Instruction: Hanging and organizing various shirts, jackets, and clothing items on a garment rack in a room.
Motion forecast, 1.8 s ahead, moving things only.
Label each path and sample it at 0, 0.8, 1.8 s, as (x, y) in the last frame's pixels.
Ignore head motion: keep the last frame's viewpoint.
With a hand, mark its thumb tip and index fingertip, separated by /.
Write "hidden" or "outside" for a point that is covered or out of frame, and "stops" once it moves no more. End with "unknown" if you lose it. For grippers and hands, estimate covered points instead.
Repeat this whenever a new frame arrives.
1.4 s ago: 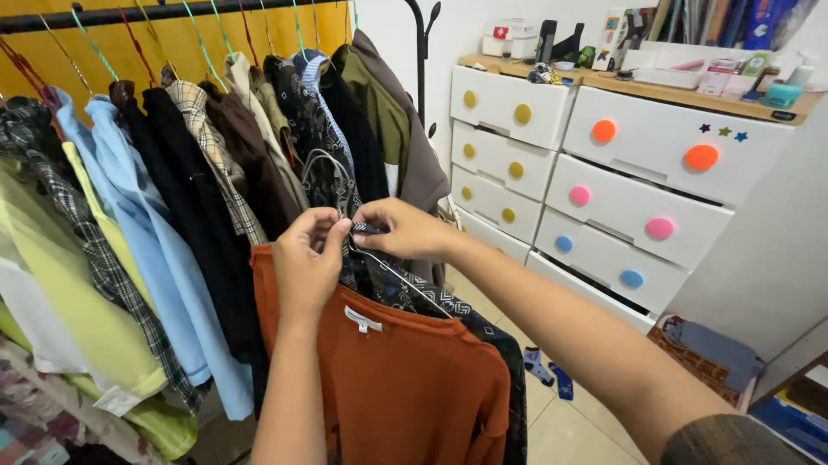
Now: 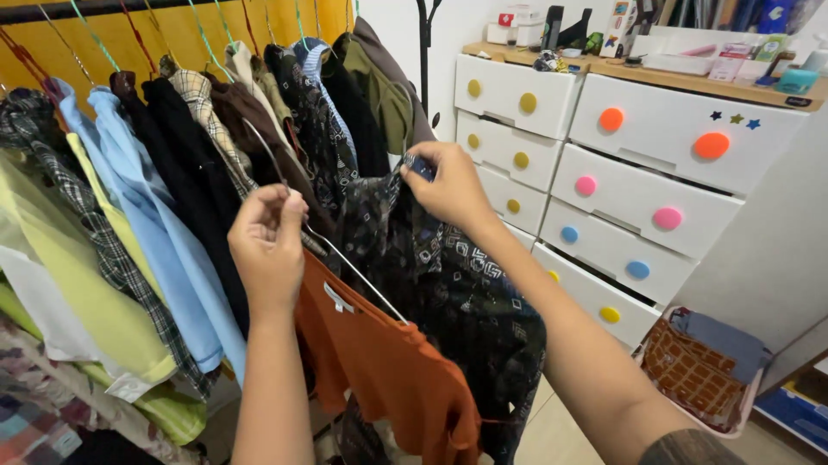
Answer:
rust orange top on a wire hanger: (382, 368) (387, 358) (492, 274)
black patterned shirt on a wire hanger: (453, 304) (465, 307) (587, 227)
left hand: (298, 197)/(296, 197) (361, 196)/(362, 198) (478, 184)/(477, 187)
right hand: (401, 174)/(406, 168) (416, 173)/(421, 162) (495, 125)/(499, 124)

